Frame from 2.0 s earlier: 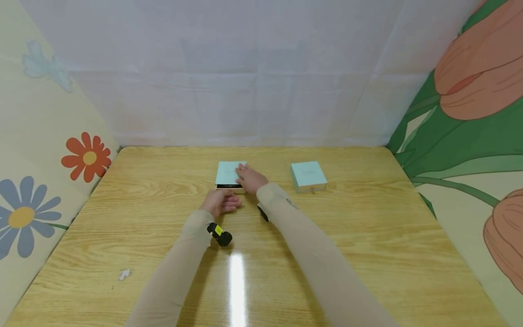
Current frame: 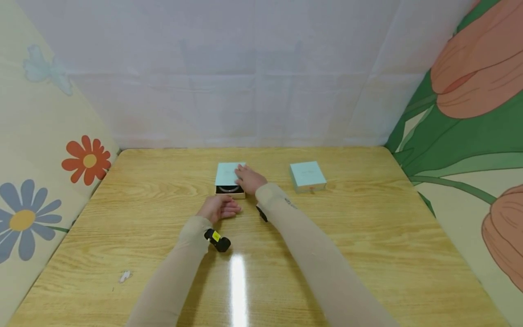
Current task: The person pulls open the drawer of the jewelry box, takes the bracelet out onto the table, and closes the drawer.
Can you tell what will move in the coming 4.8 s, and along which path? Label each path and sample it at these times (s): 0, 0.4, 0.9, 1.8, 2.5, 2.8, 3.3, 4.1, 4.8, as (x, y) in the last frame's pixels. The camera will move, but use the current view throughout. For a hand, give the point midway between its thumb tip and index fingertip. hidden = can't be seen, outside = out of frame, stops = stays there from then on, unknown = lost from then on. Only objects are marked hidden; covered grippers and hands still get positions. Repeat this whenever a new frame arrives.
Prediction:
left hand: (234, 200) (234, 201) (234, 202) (233, 205) (234, 207) (234, 208) (234, 210) stops

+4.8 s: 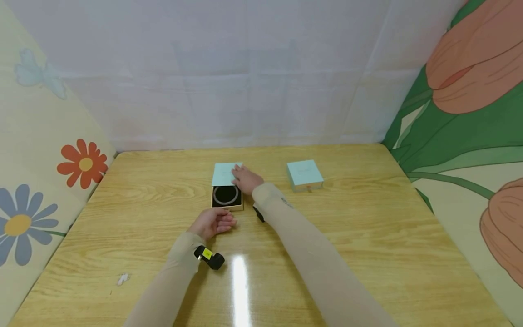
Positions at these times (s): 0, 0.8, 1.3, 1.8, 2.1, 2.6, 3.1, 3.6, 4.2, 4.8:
left hand: (230, 213) (230, 219) (224, 202) (235, 201) (236, 204) (233, 204) (226, 201) (220, 191) (215, 187) (210, 189)

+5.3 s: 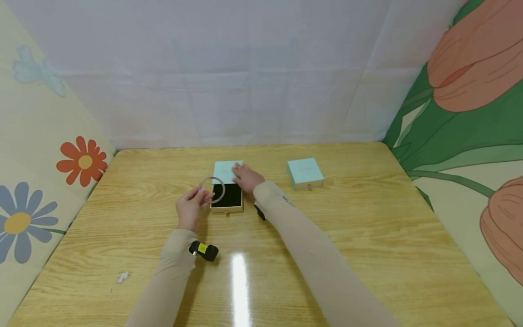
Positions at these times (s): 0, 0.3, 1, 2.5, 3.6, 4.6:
pale bangle bracelet: (212, 190) (210, 190) (201, 191) (189, 194) (187, 197) (185, 198)
left hand: (203, 189) (201, 190) (194, 193) (184, 197) stops

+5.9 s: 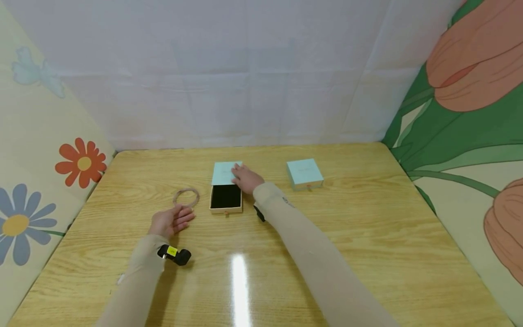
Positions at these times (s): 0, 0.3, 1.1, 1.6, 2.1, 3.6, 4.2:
left hand: (185, 205) (186, 207) (188, 209) (196, 210) (203, 211) (224, 214) (228, 213)

